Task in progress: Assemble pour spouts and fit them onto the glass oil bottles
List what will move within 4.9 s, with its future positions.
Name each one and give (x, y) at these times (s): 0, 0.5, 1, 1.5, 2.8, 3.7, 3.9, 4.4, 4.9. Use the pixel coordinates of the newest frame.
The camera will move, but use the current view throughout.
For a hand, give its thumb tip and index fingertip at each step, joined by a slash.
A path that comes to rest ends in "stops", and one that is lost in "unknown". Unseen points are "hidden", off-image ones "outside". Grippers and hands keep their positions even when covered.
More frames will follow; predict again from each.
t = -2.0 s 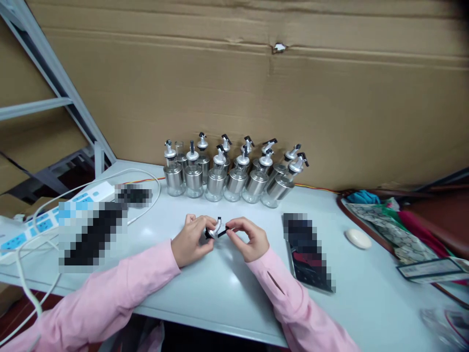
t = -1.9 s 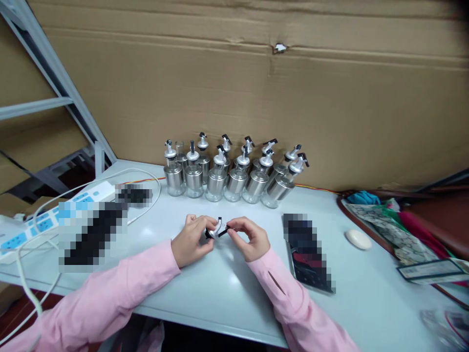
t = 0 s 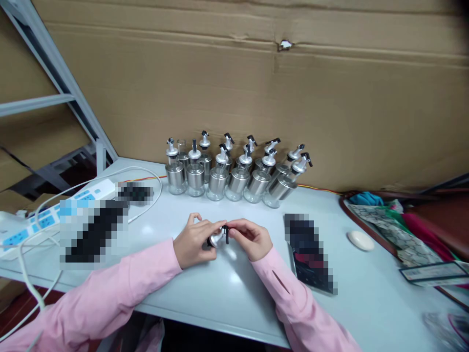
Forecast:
silver pour spout: (215, 239) (213, 243) (214, 244) (215, 244) (213, 243) (214, 246) (216, 248) (216, 252) (217, 252)
left hand: (210, 245)/(228, 222) (209, 249)/(223, 225) (211, 252)/(225, 229) (210, 250)/(225, 229) (209, 253)/(219, 232) (213, 256)/(215, 238) (217, 259)/(219, 238) (215, 264)/(221, 247) (216, 266)/(222, 247)
right hand: (228, 231)/(226, 226) (226, 239)/(216, 241) (224, 248)/(215, 239) (222, 246)/(214, 239) (223, 246)/(219, 227) (220, 249)/(217, 229) (220, 248)/(218, 229) (220, 240)/(222, 248) (221, 239)/(224, 249)

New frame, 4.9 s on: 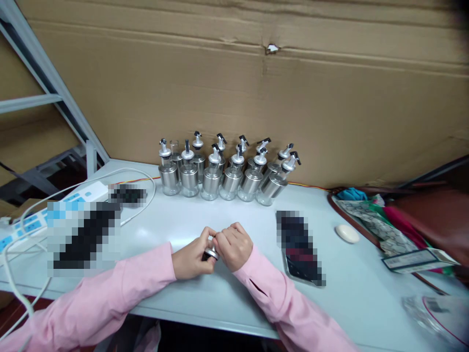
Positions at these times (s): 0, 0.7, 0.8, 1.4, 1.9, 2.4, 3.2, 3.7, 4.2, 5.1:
silver pour spout: (211, 250) (209, 250) (207, 253) (203, 254) (205, 252) (205, 246) (205, 241) (208, 240) (207, 242) (209, 238)
left hand: (211, 264)/(217, 246) (214, 266)/(213, 247) (211, 268)/(214, 248) (208, 268)/(205, 269) (208, 266)/(208, 270) (212, 259)/(217, 250) (213, 226)/(214, 227) (216, 228)/(215, 227) (216, 231)/(208, 228) (213, 227)/(208, 214)
right hand: (215, 238)/(218, 247) (216, 238)/(216, 249) (213, 240)/(217, 248) (205, 250)/(212, 249) (208, 243)/(211, 248) (210, 238)/(210, 241) (212, 238)/(210, 220) (216, 238)/(209, 223) (212, 239)/(207, 225) (219, 230)/(217, 227)

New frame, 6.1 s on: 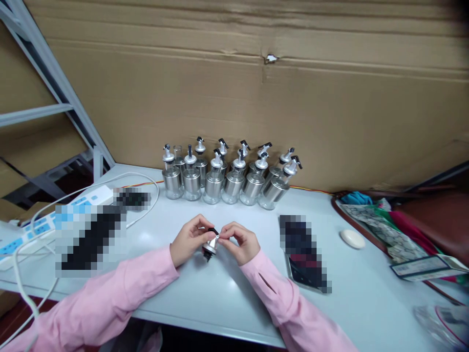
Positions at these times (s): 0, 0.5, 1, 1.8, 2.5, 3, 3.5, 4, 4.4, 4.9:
silver pour spout: (210, 245) (216, 244) (217, 239) (224, 244) (228, 240) (229, 242) (230, 241) (232, 239) stops
black spout lever cap: (213, 231) (218, 232) (220, 232) (218, 239) (219, 239) (220, 242) stops
left hand: (217, 235)/(210, 230) (217, 236)/(211, 233) (218, 235)/(211, 229) (221, 243)/(216, 247) (219, 241)/(222, 243) (223, 248)/(226, 243) (220, 243)/(221, 241) (219, 243)/(222, 240) (221, 246)/(221, 245) (221, 247)/(221, 247)
right hand: (217, 239)/(221, 243) (217, 237)/(217, 231) (220, 234)/(222, 234) (221, 231)/(223, 238) (223, 233)/(228, 233) (226, 236)/(226, 233) (227, 231)/(228, 227) (223, 231)/(225, 228) stops

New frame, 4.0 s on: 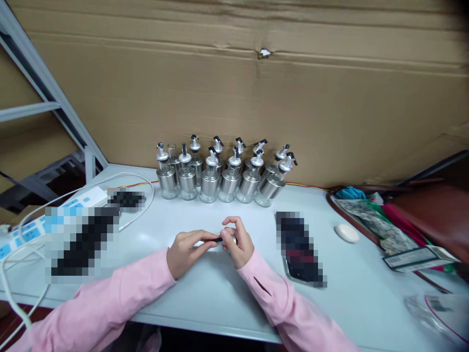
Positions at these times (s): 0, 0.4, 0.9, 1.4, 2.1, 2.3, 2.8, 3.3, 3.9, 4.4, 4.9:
left hand: (215, 243)/(218, 239) (218, 246)/(218, 245) (217, 247)/(217, 247) (216, 246)/(217, 247) (215, 240)/(213, 240) (216, 240)/(213, 241) (221, 247)/(211, 245) (221, 251)/(217, 254) (220, 243)/(209, 241) (220, 249)/(212, 254) (220, 251)/(209, 265)

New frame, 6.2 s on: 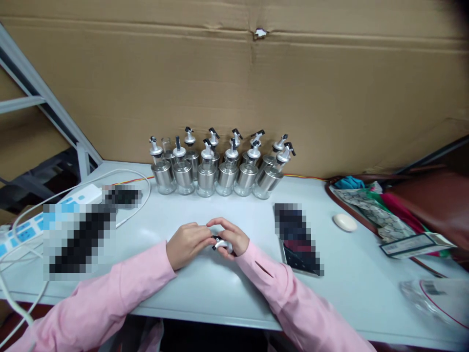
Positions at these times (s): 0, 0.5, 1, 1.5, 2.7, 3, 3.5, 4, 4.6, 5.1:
silver pour spout: (223, 244) (224, 239) (225, 235) (223, 238) (224, 237) (223, 236) (224, 240) (224, 245) (232, 229) (258, 212)
black spout lever cap: (216, 238) (215, 231) (216, 229) (215, 232) (217, 231) (217, 231) (217, 235) (214, 224) (218, 229) (218, 226)
left hand: (215, 240)/(211, 246) (213, 234)/(218, 231) (214, 232)/(216, 231) (219, 243)/(217, 239) (218, 236)/(217, 234) (217, 235)/(214, 236) (217, 239)/(210, 255) (212, 229)/(207, 240) (216, 233)/(213, 242) (214, 231)/(214, 239)
right hand: (217, 233)/(208, 225) (216, 223)/(215, 222) (218, 219)/(216, 218) (216, 222)/(214, 220) (218, 219)/(215, 220) (218, 219)/(216, 219) (219, 225)/(216, 224) (219, 230)/(213, 221) (222, 217)/(222, 224) (245, 202)/(256, 199)

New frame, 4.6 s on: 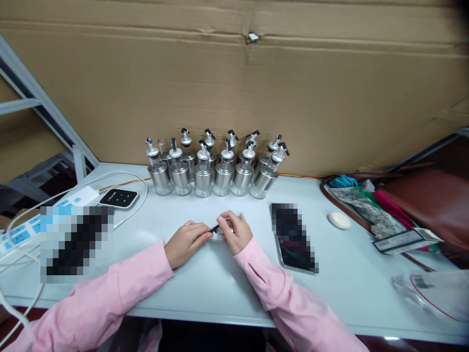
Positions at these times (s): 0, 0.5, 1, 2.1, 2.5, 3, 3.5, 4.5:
silver pour spout: (229, 229) (254, 211) (218, 236) (221, 232) (219, 233) (220, 234) (221, 237) (220, 231)
left hand: (213, 233)/(210, 242) (211, 231)/(211, 239) (211, 235)/(212, 242) (208, 225)/(209, 239) (208, 227)/(209, 244) (212, 234)/(209, 248) (217, 245)/(211, 250) (210, 223)/(216, 224)
right hand: (218, 217)/(219, 224) (242, 202)/(252, 198) (213, 222)/(213, 233) (221, 213)/(217, 213) (218, 216)/(216, 214) (220, 217)/(215, 214) (220, 227)/(214, 216) (221, 214)/(219, 209)

